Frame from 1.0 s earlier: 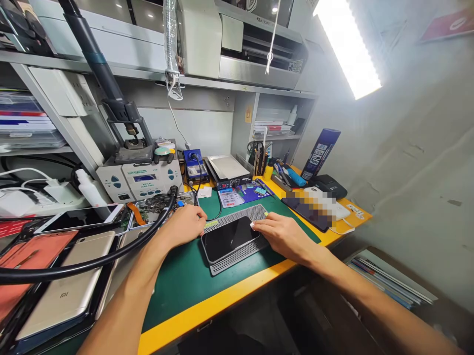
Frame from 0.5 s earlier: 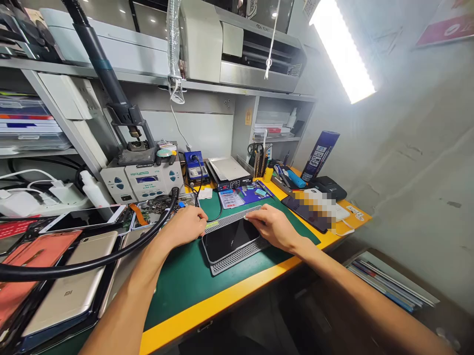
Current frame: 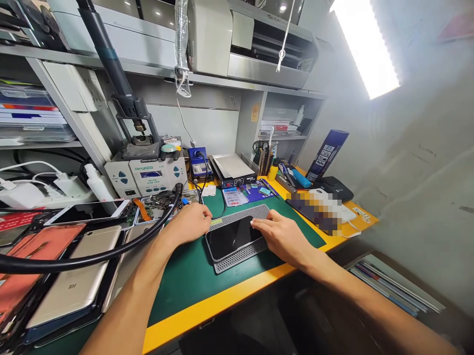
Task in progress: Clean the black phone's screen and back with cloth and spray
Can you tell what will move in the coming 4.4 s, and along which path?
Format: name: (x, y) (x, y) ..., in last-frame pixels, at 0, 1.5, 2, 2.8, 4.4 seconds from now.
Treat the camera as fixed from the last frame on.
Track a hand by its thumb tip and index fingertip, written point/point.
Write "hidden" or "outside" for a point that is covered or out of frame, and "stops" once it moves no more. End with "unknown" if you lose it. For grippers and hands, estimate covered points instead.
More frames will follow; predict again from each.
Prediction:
small white cleaning cloth: (253, 224) (245, 228) (248, 231) (252, 238) (195, 260)
blue aerosol spray can: (323, 160) (323, 160) (323, 160) (323, 160) (372, 146)
blue spray can cap: (337, 138) (337, 138) (337, 138) (337, 138) (409, 108)
left hand: (205, 221)/(212, 228) (208, 223)/(213, 227) (207, 223)/(213, 228) (266, 240)/(255, 247) (218, 269)/(195, 290)
right hand: (264, 230)/(251, 230) (255, 237)/(241, 232) (259, 236)/(246, 232) (262, 238)/(255, 237) (380, 120)/(384, 122)

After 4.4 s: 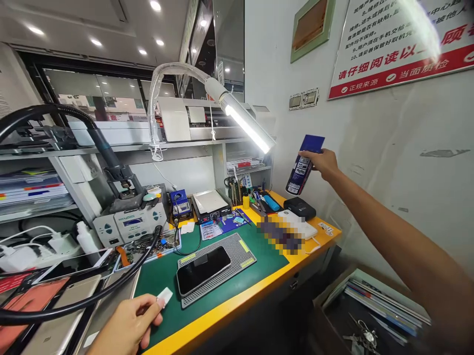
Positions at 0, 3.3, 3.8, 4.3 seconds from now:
small white cleaning cloth: (165, 296) (232, 245) (231, 246) (230, 265)
blue aerosol spray can: (300, 173) hidden hidden outside
blue spray can cap: (313, 145) (264, 248) (268, 247) (271, 245)
right hand: (300, 154)/(307, 153) (270, 259)/(257, 235) (236, 249)/(229, 244) (230, 260)/(222, 263)

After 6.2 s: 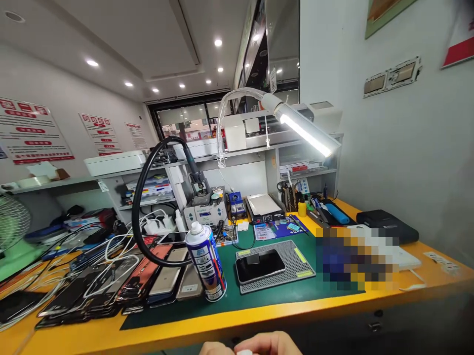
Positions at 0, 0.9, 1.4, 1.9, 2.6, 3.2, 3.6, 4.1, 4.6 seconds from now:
small white cleaning cloth: hidden (225, 266) (217, 218) (205, 222) stops

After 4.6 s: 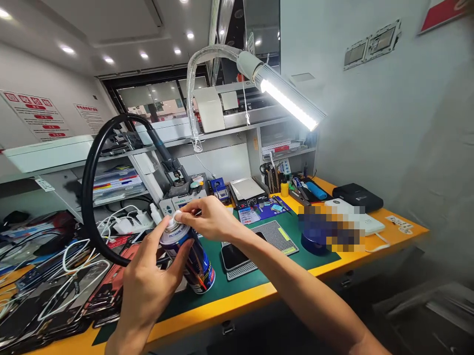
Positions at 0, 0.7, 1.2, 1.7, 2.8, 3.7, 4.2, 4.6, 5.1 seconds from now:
small white cleaning cloth: (178, 216) (178, 216) (177, 216) (177, 216) (176, 216) (236, 237) (234, 261) stops
left hand: (190, 243)/(169, 218) (188, 242)/(172, 219) (187, 241)/(173, 218) (187, 242)/(173, 219) (187, 243)/(172, 219) (189, 259)/(140, 234) (196, 293)/(163, 280) (200, 294)/(171, 281) (201, 292)/(173, 282)
right hand: (176, 217)/(177, 221) (177, 216)/(178, 224) (177, 217)/(178, 225) (176, 216)/(179, 226) (174, 217)/(178, 226) (229, 230)/(229, 235) (245, 256)/(245, 263) (243, 256)/(244, 261) (238, 256)/(238, 261)

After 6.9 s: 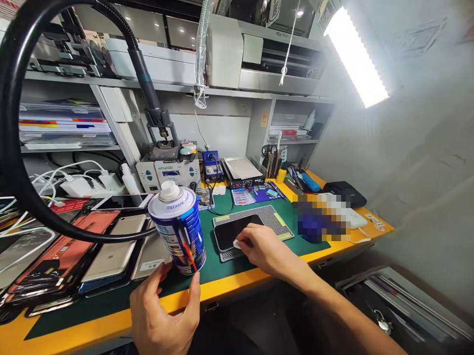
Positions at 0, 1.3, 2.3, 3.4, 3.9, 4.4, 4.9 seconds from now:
small white cleaning cloth: (237, 244) (226, 244) (223, 233) (251, 217) (264, 230) (251, 237) (256, 225)
left hand: (195, 274)/(160, 260) (197, 273)/(165, 263) (196, 274)/(168, 266) stops
right hand: (240, 244)/(237, 248) (234, 239)/(235, 248) (230, 237)/(230, 244) (254, 215)/(255, 226) (264, 229)/(265, 238) (259, 233)/(258, 240) (256, 227)/(255, 235)

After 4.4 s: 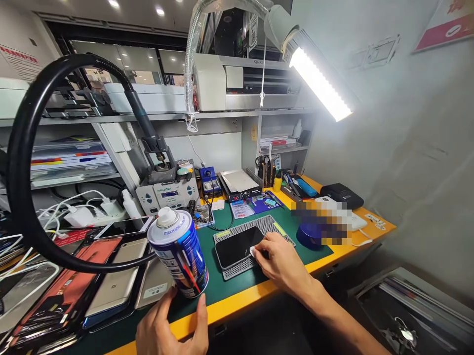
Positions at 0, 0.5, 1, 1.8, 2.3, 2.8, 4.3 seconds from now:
small white cleaning cloth: (253, 250) (256, 238) (246, 254) (262, 237) (254, 218) (279, 251) (256, 243)
left hand: (200, 294)/(172, 285) (200, 293)/(173, 288) (200, 294)/(171, 288) (201, 294)/(172, 288) (200, 295)/(172, 289) (249, 305)/(246, 292) unknown
right hand: (259, 246)/(260, 253) (256, 240)/(256, 248) (251, 249)/(251, 255) (266, 236)/(269, 242) (255, 217)/(260, 220) (282, 252)/(277, 255) (259, 254)/(252, 240)

